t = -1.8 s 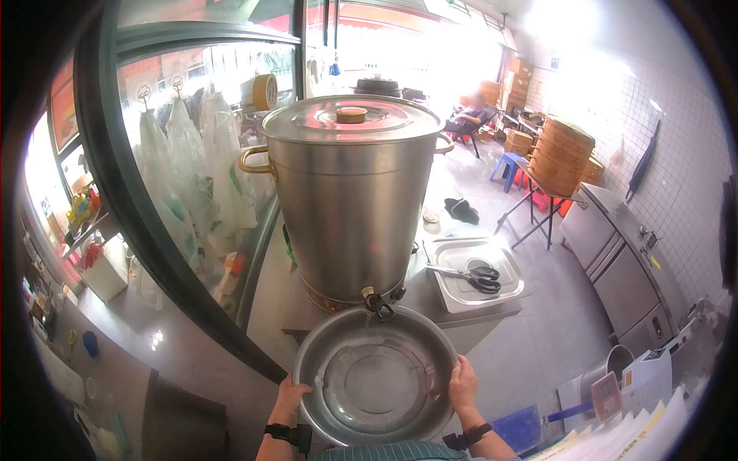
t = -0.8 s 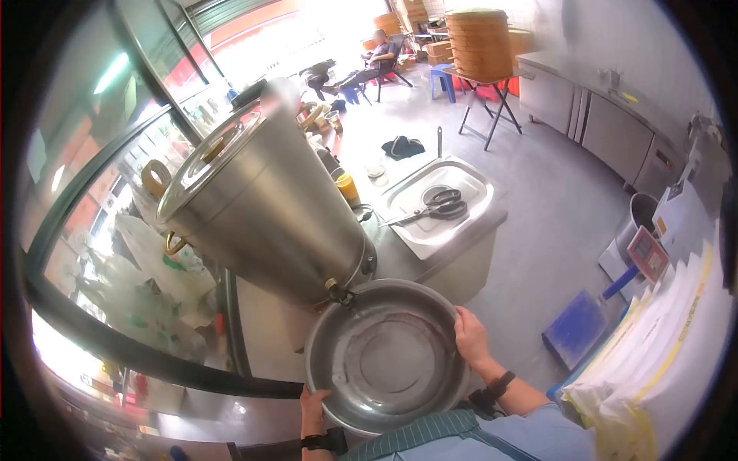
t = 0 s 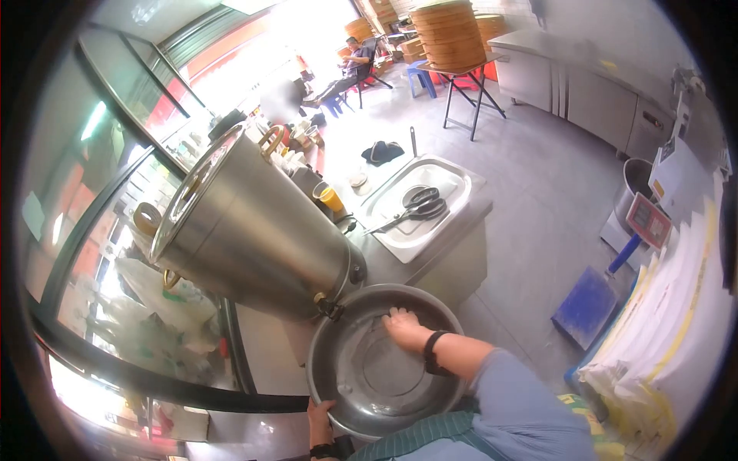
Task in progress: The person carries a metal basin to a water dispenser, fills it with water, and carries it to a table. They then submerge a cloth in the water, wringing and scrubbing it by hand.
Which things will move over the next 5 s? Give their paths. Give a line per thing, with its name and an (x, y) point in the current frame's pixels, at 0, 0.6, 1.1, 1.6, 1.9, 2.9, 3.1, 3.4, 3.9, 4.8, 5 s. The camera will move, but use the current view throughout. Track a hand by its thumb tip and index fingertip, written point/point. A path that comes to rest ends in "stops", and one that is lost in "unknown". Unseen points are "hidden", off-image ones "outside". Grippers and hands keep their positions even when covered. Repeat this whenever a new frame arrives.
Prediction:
left hand: (332, 403)/(325, 390) (335, 403)/(327, 391) (336, 405)/(328, 392) (341, 413)/(336, 401) stops
right hand: (395, 330)/(391, 324) (382, 340)/(383, 337) (382, 332)/(384, 329) (370, 351)/(369, 351) (390, 329)/(388, 315) (369, 373)/(372, 371) (373, 367)/(374, 360) (390, 360)/(382, 352) (391, 368)/(381, 364) (388, 374)/(386, 369) (387, 374)/(386, 370)

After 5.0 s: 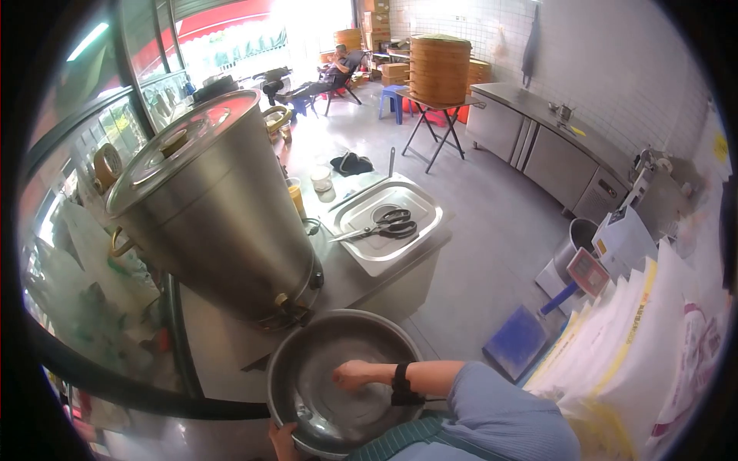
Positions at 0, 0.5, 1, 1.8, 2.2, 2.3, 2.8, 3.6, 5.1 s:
right hand: (340, 386)/(337, 382) (337, 384)/(334, 381) (337, 384)/(335, 382) (338, 383)/(336, 379) (337, 383)/(334, 378) (337, 382)/(335, 379) (338, 384)/(336, 380) (339, 385)/(337, 379) (332, 360)/(329, 352)

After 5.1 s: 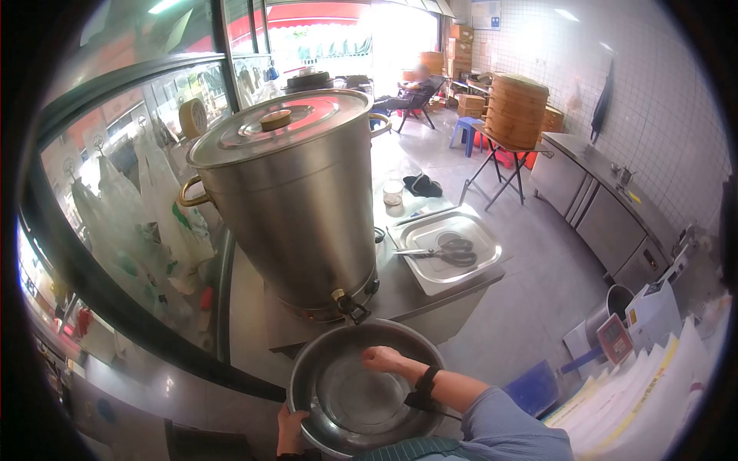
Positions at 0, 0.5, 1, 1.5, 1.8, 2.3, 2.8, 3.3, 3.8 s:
right hand: (364, 363)/(362, 356) (363, 369)/(361, 362) (365, 374)/(362, 372) (366, 378)/(363, 372) (365, 381)/(362, 376) stops

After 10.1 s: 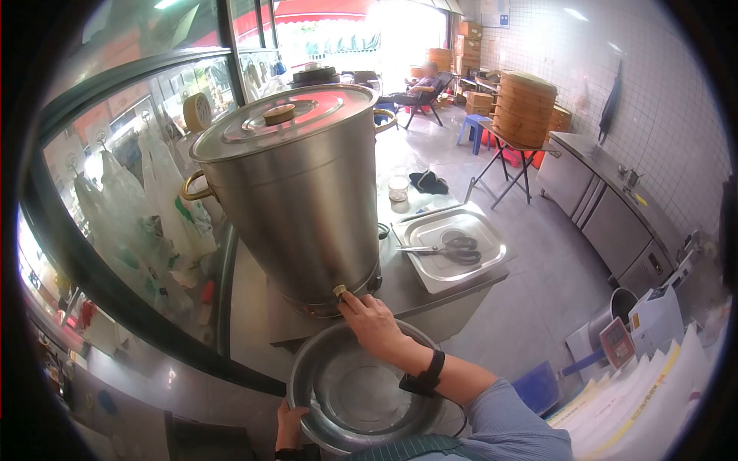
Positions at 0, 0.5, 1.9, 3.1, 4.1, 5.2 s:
black dispenser tap lever: (355, 307) (355, 306) (354, 306) (354, 304) (348, 301) (358, 286)
right hand: (357, 321)/(344, 303) (357, 321)/(344, 304) (356, 321)/(342, 300) (357, 321)/(343, 303) (355, 317)/(343, 304) (395, 309)/(393, 287)

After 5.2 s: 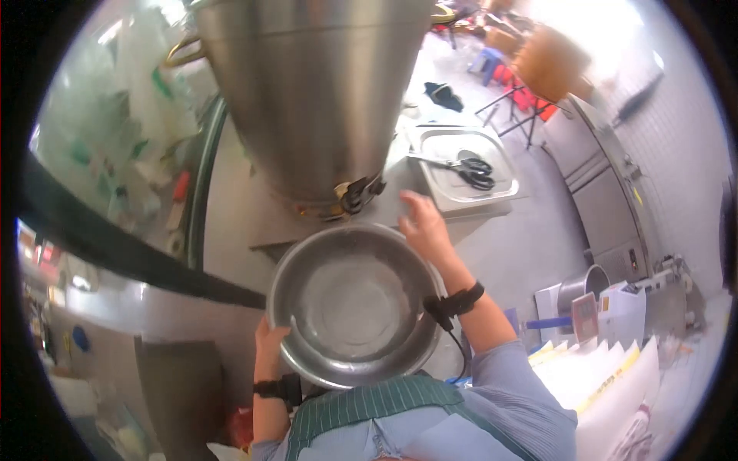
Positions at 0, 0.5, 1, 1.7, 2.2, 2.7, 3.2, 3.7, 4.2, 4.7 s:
round stainless steel basin: (356, 307) (360, 308) (418, 317) (520, 308) (567, 250) (587, 204) (596, 170) (604, 149) (606, 138) (606, 132)
left hand: (286, 329)/(285, 311) (288, 334)/(285, 314) (339, 323)/(338, 300) (494, 270)/(499, 259) (550, 210)/(552, 205) (569, 178)/(568, 174) (582, 149)/(581, 146) (592, 132)/(591, 129) (594, 122)/(593, 120) (596, 119)/(595, 119)
right hand: (403, 222)/(406, 197) (425, 280)/(430, 267) (481, 311)/(483, 300) (545, 346)/(548, 343) (585, 294)/(587, 293) (604, 233)/(605, 233) (613, 192)/(614, 192) (619, 168)/(620, 168) (620, 155)/(620, 155) (619, 144)/(621, 148)

